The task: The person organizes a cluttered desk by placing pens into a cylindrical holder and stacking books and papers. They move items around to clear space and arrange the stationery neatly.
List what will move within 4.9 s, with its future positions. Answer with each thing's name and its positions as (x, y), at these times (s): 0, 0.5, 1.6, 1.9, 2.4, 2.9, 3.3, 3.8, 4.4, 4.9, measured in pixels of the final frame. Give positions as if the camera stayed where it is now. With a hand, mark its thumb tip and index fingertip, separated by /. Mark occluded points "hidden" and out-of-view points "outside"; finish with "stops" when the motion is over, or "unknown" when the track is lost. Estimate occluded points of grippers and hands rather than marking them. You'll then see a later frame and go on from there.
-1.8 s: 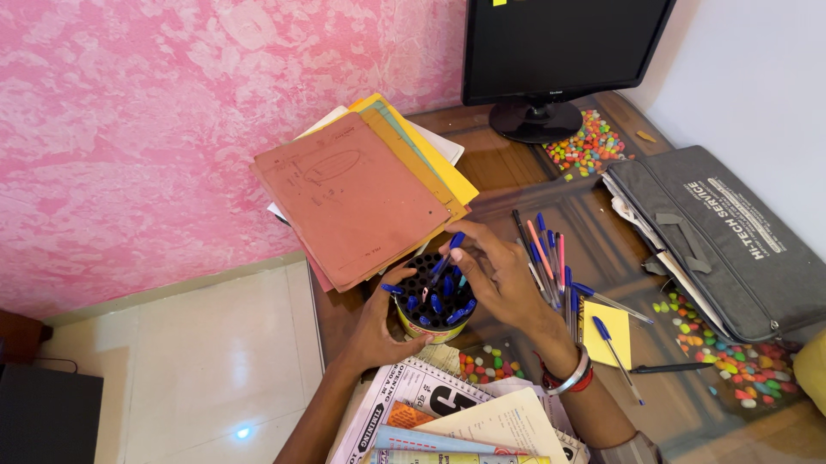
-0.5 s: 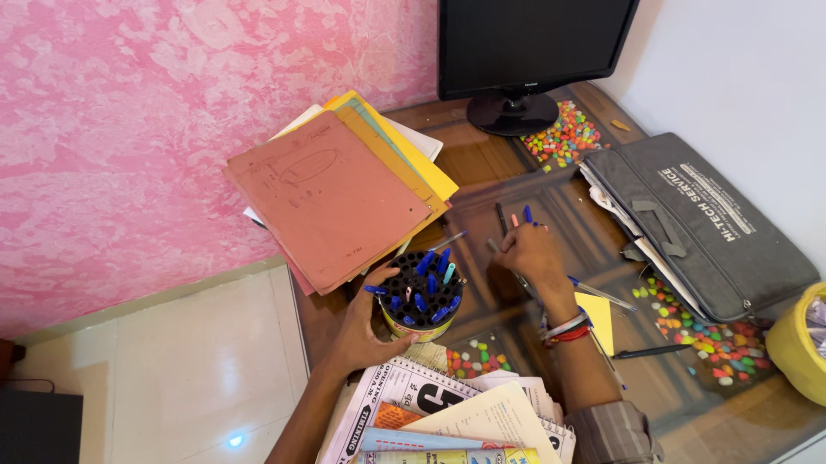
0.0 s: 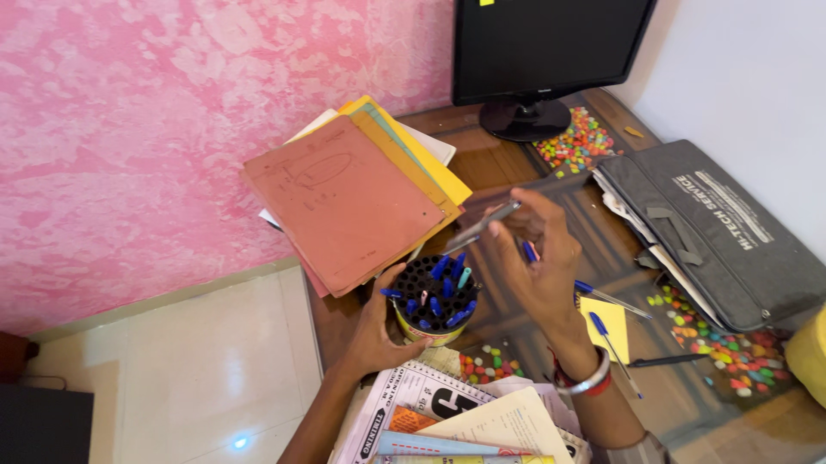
yellow cylindrical pen holder: (434, 307) (429, 311) (439, 322) (438, 325) (442, 326) (435, 330) (428, 333) (428, 325) (435, 328) (430, 332)
grey pen: (483, 226) (419, 260) (408, 322) stops
black pen: (517, 235) (517, 235) (510, 233) (505, 229) (459, 276) (445, 299) (452, 296) (461, 292) stops
blue-capped ballpoint pen: (452, 253) (452, 253) (452, 253) (452, 253) (452, 253) (452, 253) (452, 253) (445, 257) (521, 210) (418, 285)
left hand: (428, 342)/(402, 265) (429, 342)/(402, 264) (421, 350)/(405, 278) (415, 352)/(403, 283) (430, 358)/(410, 295) (428, 358)/(410, 295) (417, 353)/(401, 299) (405, 352)/(388, 306) (421, 356)/(401, 282) (422, 357)/(404, 283)
right hand: (494, 227)/(514, 194) (428, 259)/(431, 232) (506, 248)/(525, 241) (501, 230)/(510, 224) (463, 277)/(468, 247) (438, 313)/(435, 288) (432, 334)/(426, 307) (465, 274)/(443, 246) (517, 229)/(540, 173) (415, 307)/(416, 250)

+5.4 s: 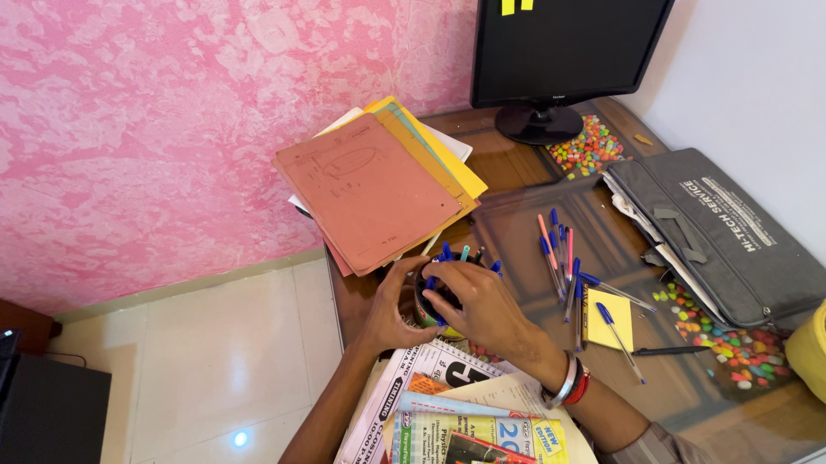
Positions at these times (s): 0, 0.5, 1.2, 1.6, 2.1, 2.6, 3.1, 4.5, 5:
white pen: (430, 245) (430, 245) (493, 225) (531, 213) (444, 271) (434, 277) (427, 288) stops
peach pen: (547, 241) (547, 241) (547, 241) (547, 241) (547, 241) (547, 241) (542, 231) hidden (507, 298)
blue-capped ballpoint pen: hidden hidden hidden hidden hidden hidden hidden (475, 259) (491, 275)
right hand: (428, 300)/(430, 275) (478, 233)/(475, 226) (461, 269)/(449, 255) (533, 230)/(538, 219) (453, 267)/(453, 242) (433, 275)/(435, 258) (536, 242)/(538, 230) (475, 259)/(483, 231) (507, 266)/(504, 253)

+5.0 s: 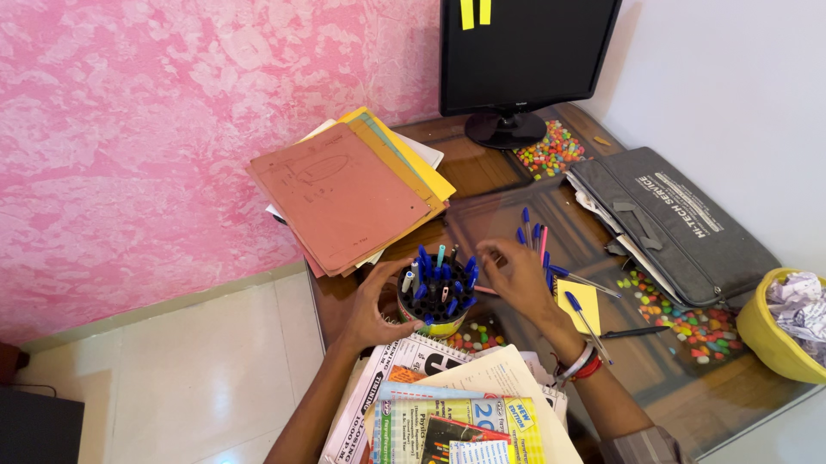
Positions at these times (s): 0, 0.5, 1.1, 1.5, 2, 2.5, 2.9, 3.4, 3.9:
peach pen: (485, 289) (502, 243) (465, 256) (459, 263) (458, 271) stops
blue-capped ballpoint pen: hidden hidden hidden (526, 246) (528, 250) (484, 253) (484, 253) hidden hidden
blue-capped ballpoint pen: (528, 228) (528, 228) (528, 228) (528, 228) (528, 228) (513, 244) (508, 228) (475, 244) (467, 257)
right hand: (484, 259)/(481, 247) (501, 258)/(503, 230) (466, 256)/(467, 227) (464, 264)/(458, 244) (523, 237)/(522, 227) (511, 249)/(514, 238) (504, 225)/(529, 190) (473, 243)/(480, 210) (477, 249)/(480, 230)

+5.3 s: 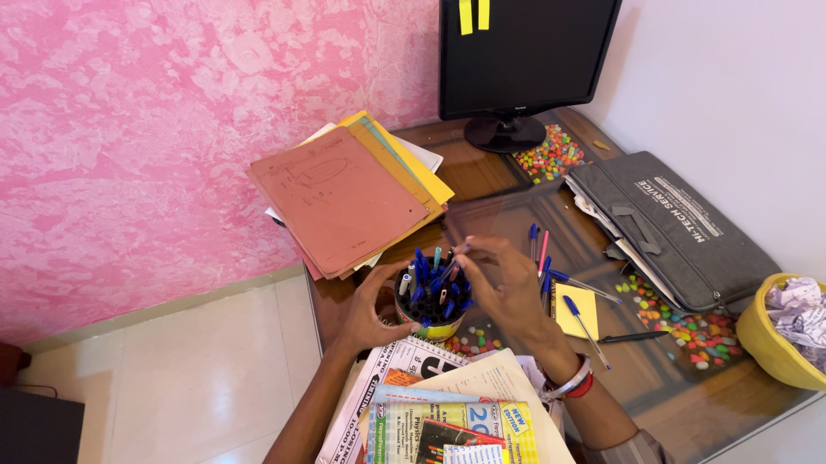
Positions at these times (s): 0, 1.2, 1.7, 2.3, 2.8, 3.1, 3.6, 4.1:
blue-capped ballpoint pen: (453, 262) (430, 266) (453, 266) (435, 268) (432, 257) (426, 255) hidden hidden
left hand: (417, 327)/(405, 263) (434, 277)/(437, 259) (402, 282)/(384, 236) (422, 327)/(411, 257) stops
right hand: (462, 260)/(470, 240) (451, 284)/(463, 256) (465, 260)/(475, 239) (442, 263)/(445, 245) (440, 266)/(436, 235) (434, 274)/(425, 261) (522, 246)/(521, 232) (521, 255)/(540, 242)

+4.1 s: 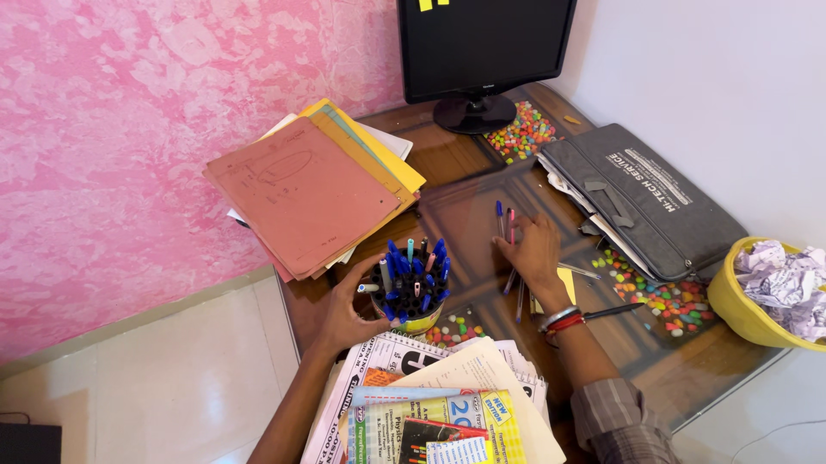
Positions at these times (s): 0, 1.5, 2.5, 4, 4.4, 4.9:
blue-capped ballpoint pen: (501, 222) (356, 259) hidden hidden hidden hidden
clear pen with black tip: (507, 224) (507, 224) (493, 220) (423, 248) stops
pink pen: (512, 228) (512, 228) hidden hidden (508, 238) (480, 211)
right hand: (498, 242)/(516, 228) (377, 248)/(369, 217) (490, 225)/(500, 221) (440, 227)/(439, 216) (509, 217)/(512, 213) (478, 200)/(480, 176)

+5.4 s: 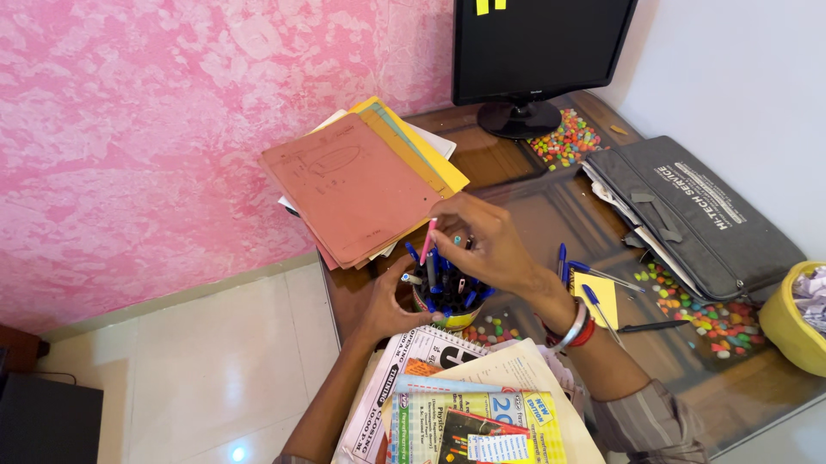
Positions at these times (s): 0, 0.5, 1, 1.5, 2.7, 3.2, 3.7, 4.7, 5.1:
yellow cylindrical pen holder: (449, 295) (448, 293) (447, 294) (447, 295) (453, 293) (448, 293) (447, 280) stops
pink pen: (427, 242) (421, 255) (420, 259) hidden hidden hidden hidden hidden hidden
blue-capped ballpoint pen: (561, 264) (561, 264) (561, 264) (561, 264) (540, 231) (472, 283) (466, 274) hidden hidden
left hand: (441, 319)/(427, 255) (440, 320)/(425, 258) (439, 317)/(423, 256) (437, 318)/(424, 253) (440, 318)/(429, 255) (439, 315)/(424, 256) (444, 302)/(422, 247) stops
right hand: (435, 236)/(433, 216) (426, 249)/(422, 231) (424, 253)/(419, 237) (441, 254)/(436, 234) (547, 218)/(570, 189) (472, 278)/(481, 253) (472, 281)/(476, 261) (545, 263)/(545, 246) (576, 285)/(583, 276)

